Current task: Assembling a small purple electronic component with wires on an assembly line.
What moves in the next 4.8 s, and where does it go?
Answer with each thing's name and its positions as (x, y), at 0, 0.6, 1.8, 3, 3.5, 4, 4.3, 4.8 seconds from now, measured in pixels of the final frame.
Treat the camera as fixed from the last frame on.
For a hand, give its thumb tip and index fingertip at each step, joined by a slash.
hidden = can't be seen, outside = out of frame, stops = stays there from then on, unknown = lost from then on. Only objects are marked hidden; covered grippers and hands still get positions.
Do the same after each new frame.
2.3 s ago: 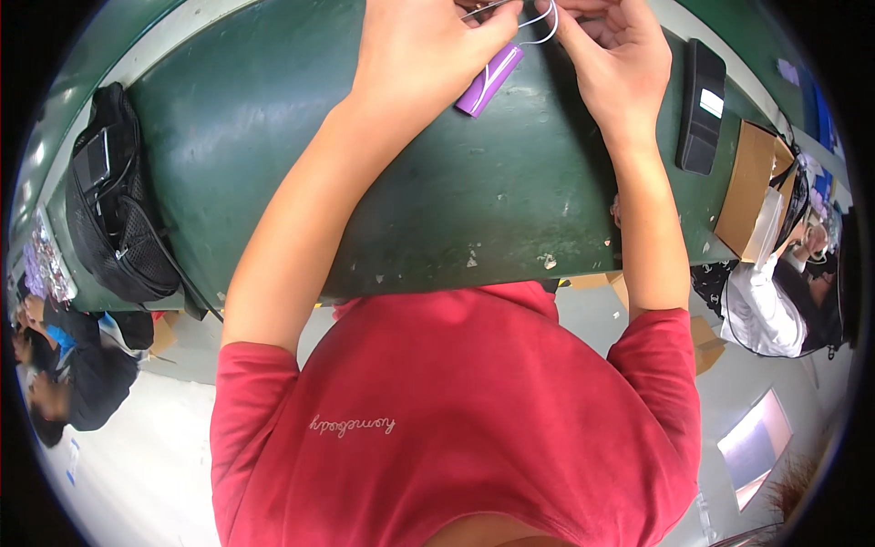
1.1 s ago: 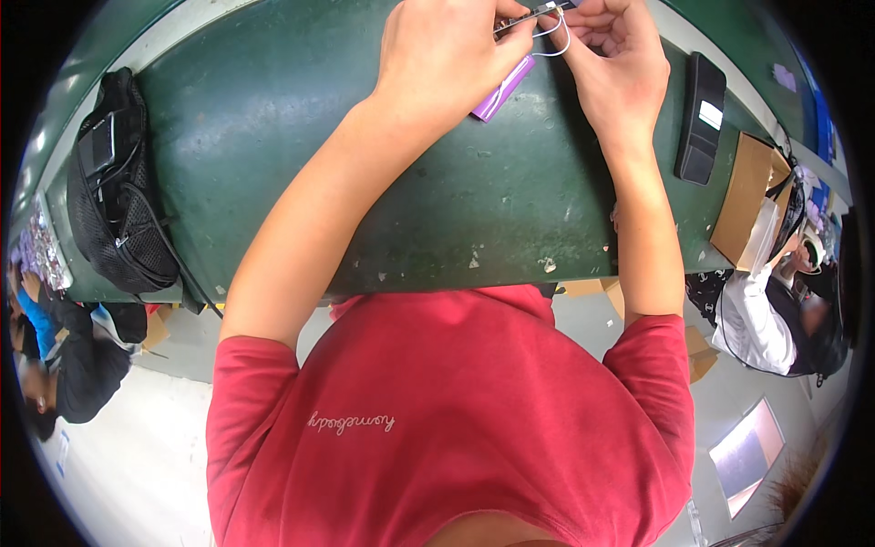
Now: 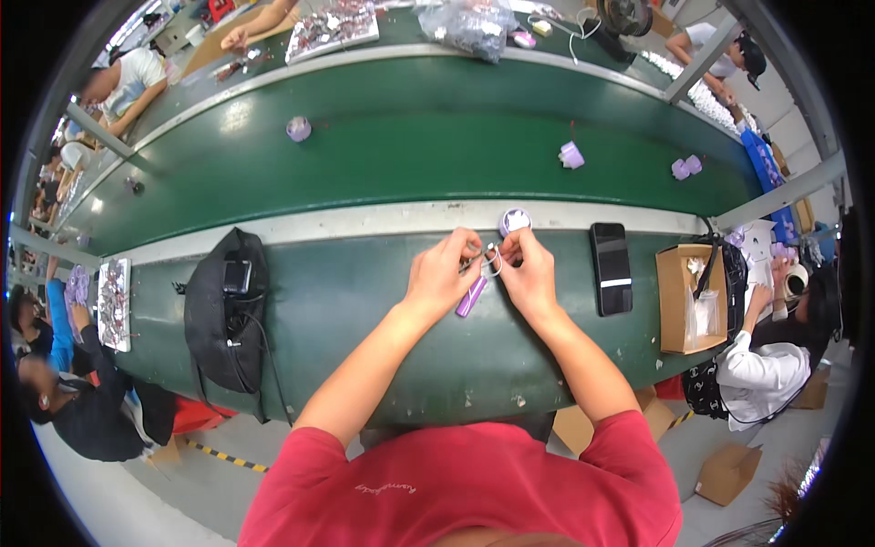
purple battery tester with wires and clip: (472, 294) (471, 286) (479, 291) (473, 294) (474, 284) (479, 280) (484, 282) (476, 274)
round purple wired component: (514, 222) (516, 218) (500, 222) (493, 226) (496, 218) (401, 130) stops
round purple wired component: (571, 156) (571, 156) (571, 156) (571, 156) (571, 156) (571, 156) (535, 134) (536, 195)
left hand: (479, 260)/(472, 244) (478, 251)/(482, 234) (485, 241)/(479, 225) (478, 244)/(476, 226) (471, 239)/(464, 221) (482, 234)/(474, 215) (489, 235)/(481, 216) (479, 231)/(474, 214)
right hand: (490, 252)/(506, 248) (489, 245)/(503, 241) (500, 243)/(513, 233) (500, 240)/(515, 232) (513, 247)/(529, 239) (524, 195)/(530, 163) (512, 142)/(523, 125) (539, 193)/(536, 172)

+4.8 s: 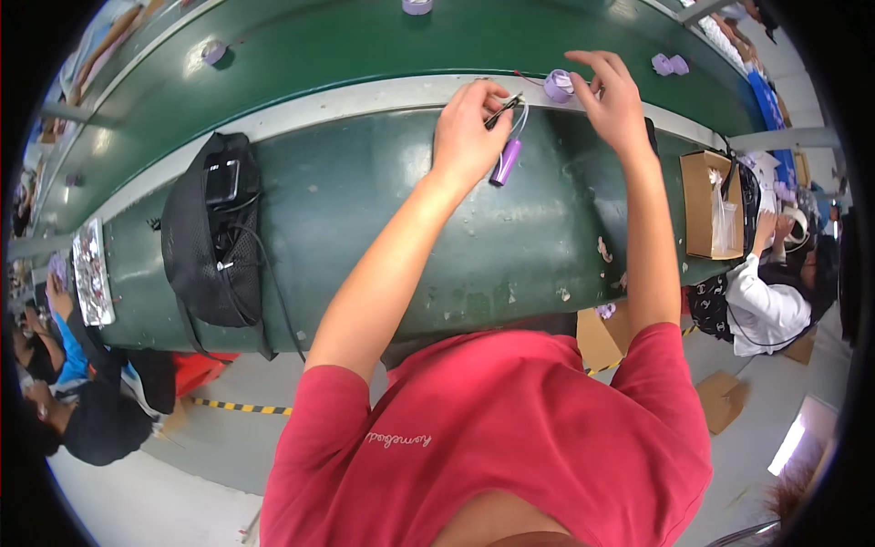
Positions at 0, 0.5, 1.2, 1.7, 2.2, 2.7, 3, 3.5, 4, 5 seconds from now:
purple battery tester with wires and clip: (506, 160) (489, 165) (482, 165) (501, 172) (509, 169) (511, 170) stops
round purple wired component: (558, 86) (554, 85) (536, 87) (535, 87) (534, 87) (534, 89) (531, 88) stops
left hand: (509, 113)/(502, 96) (489, 117)/(482, 101) (485, 114)/(473, 102) (498, 121)/(492, 108) (505, 122)/(500, 108) (510, 122)/(504, 108) (509, 119)/(505, 106) (516, 120)/(511, 107) (511, 122)/(504, 102) (518, 128)/(510, 107)
right hand: (572, 80)/(569, 59) (513, 117)/(530, 83) (513, 118)/(523, 109) (528, 111)/(534, 102) (531, 119)/(532, 106) (533, 119)/(535, 107) (535, 116)/(538, 104) (529, 119)/(544, 105) (526, 124)/(541, 111) (525, 126)/(541, 117)

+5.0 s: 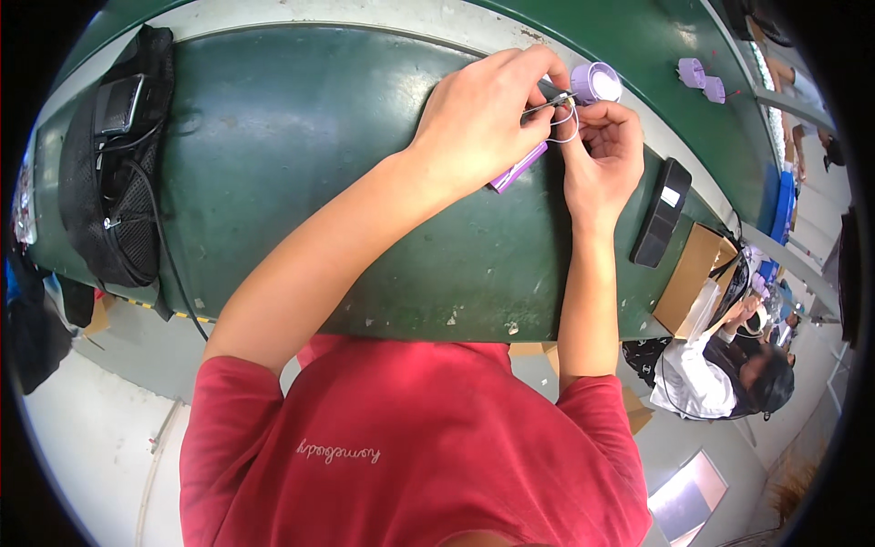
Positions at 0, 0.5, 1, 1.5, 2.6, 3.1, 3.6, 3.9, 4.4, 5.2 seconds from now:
purple battery tester with wires and clip: (520, 165) (514, 161) (518, 151) (516, 150) (471, 142) (491, 153) stops
round purple wired component: (595, 83) (616, 72) hidden hidden hidden hidden hidden hidden hidden hidden
round purple wired component: (690, 72) (690, 72) (677, 53) (603, 80) (609, 86) (616, 93) stops
left hand: (550, 112)/(553, 82) (540, 103)/(543, 75) (547, 99)/(549, 71) (550, 96)/(551, 67) (495, 78)/(493, 49) (513, 93)/(512, 62) (517, 97)/(508, 68) (517, 98)/(508, 69) (515, 101)/(515, 76) (515, 101)/(515, 76)
right hand: (559, 112)/(583, 110) (582, 124)/(603, 118) (651, 55)/(675, 37) (614, 66)/(591, 56) (528, 95)/(543, 90) (548, 105)/(558, 96) (544, 108)/(553, 102) stops

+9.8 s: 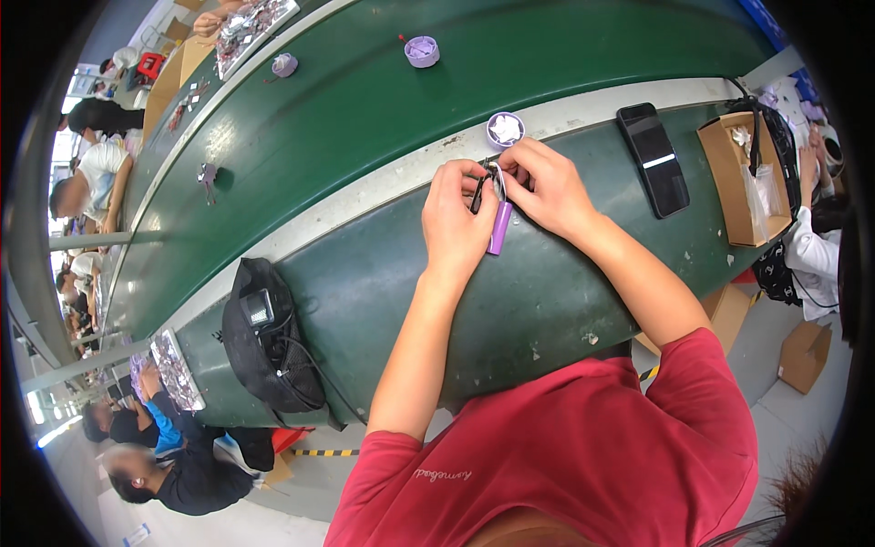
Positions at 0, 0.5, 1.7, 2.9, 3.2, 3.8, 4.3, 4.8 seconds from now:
purple battery tester with wires and clip: (500, 227) (499, 227) (499, 227) (498, 227) (496, 223) (496, 223) (474, 221) (484, 221)
round purple wired component: (505, 130) hidden (503, 129) (505, 132) (509, 128) (504, 133) (480, 135) (475, 135)
round purple wired component: (421, 52) (421, 52) (421, 52) (421, 52) (421, 52) (421, 52) (330, 100) (604, 132)
left hand: (489, 184)/(477, 172) (487, 183)/(477, 172) (486, 182)/(477, 172) (485, 181)/(472, 165) (477, 174)/(464, 160) (472, 177)/(460, 168) (344, 107)/(323, 80) (590, 149)/(603, 113)

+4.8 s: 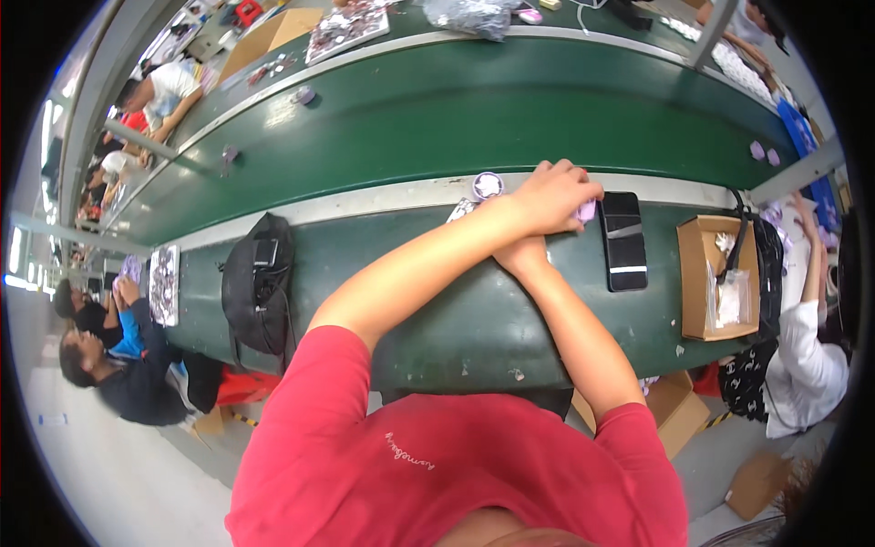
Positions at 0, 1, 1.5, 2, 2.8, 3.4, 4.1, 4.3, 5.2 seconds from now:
purple battery tester with wires and clip: (468, 253) (484, 257) (488, 252) (488, 251) (480, 254) (481, 258) (478, 264) (471, 273) (471, 274)
round purple wired component: (585, 209) (589, 238) (572, 224) (555, 211) (508, 207) (508, 207) (502, 223) (498, 227) hidden
left hand: (575, 223)/(594, 195) (463, 235)/(459, 223) (469, 231)/(462, 220) (466, 230)/(460, 218) (460, 227)/(453, 220) (466, 231)/(459, 223) stops
right hand: (478, 216)/(483, 197) (508, 207)/(523, 183) (467, 126)/(481, 96) (550, 221)/(563, 189) (549, 227)/(541, 216) (549, 225)/(535, 211) (516, 247)/(501, 236) (511, 260)/(498, 249) (481, 228)/(489, 219)

